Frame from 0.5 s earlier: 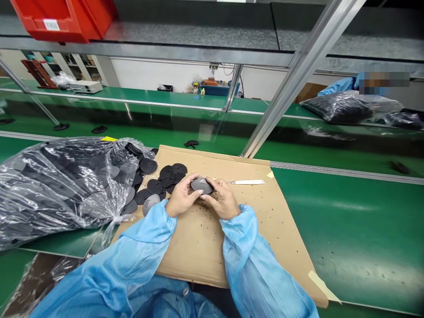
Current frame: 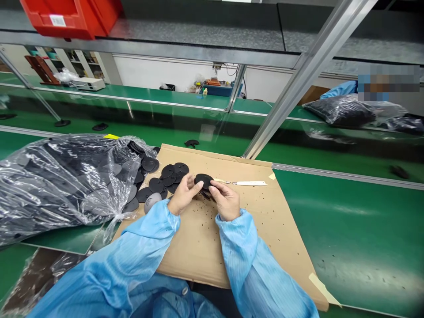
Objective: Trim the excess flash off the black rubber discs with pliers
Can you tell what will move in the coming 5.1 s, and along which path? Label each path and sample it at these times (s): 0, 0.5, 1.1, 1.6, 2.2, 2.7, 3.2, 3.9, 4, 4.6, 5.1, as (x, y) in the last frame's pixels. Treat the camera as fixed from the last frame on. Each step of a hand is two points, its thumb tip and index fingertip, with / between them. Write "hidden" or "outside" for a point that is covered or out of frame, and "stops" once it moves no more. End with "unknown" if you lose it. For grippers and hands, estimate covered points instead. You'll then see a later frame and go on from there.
pliers with cream handles: hidden hidden hidden hidden (208, 187) (218, 178) (201, 193) (201, 198) (197, 200) (204, 190) (208, 197)
bunch of black rubber pieces: (202, 183) (198, 184) (194, 187) (192, 189) (191, 185) (188, 182) (185, 178) (188, 180) (188, 182) (178, 173) (184, 176)
round grey-black rubber disc: hidden (207, 183) (206, 191) (203, 194) (234, 197) stops
left hand: (202, 182)/(196, 173) (204, 186)/(205, 182) (198, 178)/(197, 180) (195, 178)/(194, 180) (191, 174)/(192, 175) (188, 172)/(187, 172) (186, 171)/(184, 170) (192, 174)/(190, 175) (193, 177)/(190, 177) (175, 164)/(176, 165) (188, 176)/(186, 169)
right hand: (210, 186)/(209, 182) (201, 194)/(207, 175) (201, 201)/(204, 182) (198, 197)/(195, 189) (207, 191)/(215, 176) (217, 183)/(221, 171) (202, 197)/(203, 182) (200, 201)/(196, 193) (199, 204)/(195, 201) (205, 194)/(204, 184) (204, 191)/(207, 180)

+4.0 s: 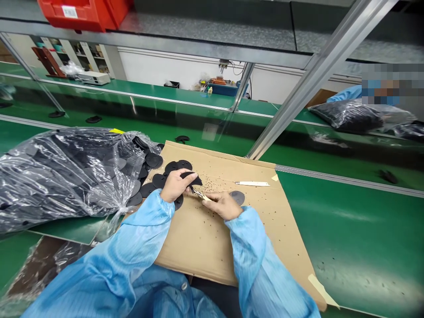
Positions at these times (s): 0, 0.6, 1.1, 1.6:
pliers with cream handles: (203, 196) (210, 187) (214, 194) (214, 194)
bunch of black rubber pieces: (192, 179) (182, 169) (188, 173) (196, 180)
black crescent rubber piece: hidden hidden (189, 166) (222, 172)
left hand: (197, 174)/(194, 174) (180, 161)/(181, 162) (192, 173)/(190, 166) (195, 175)/(201, 172)
right hand: (202, 201)/(198, 198) (208, 192)/(208, 182) (207, 189)/(211, 179) (222, 179)/(221, 184)

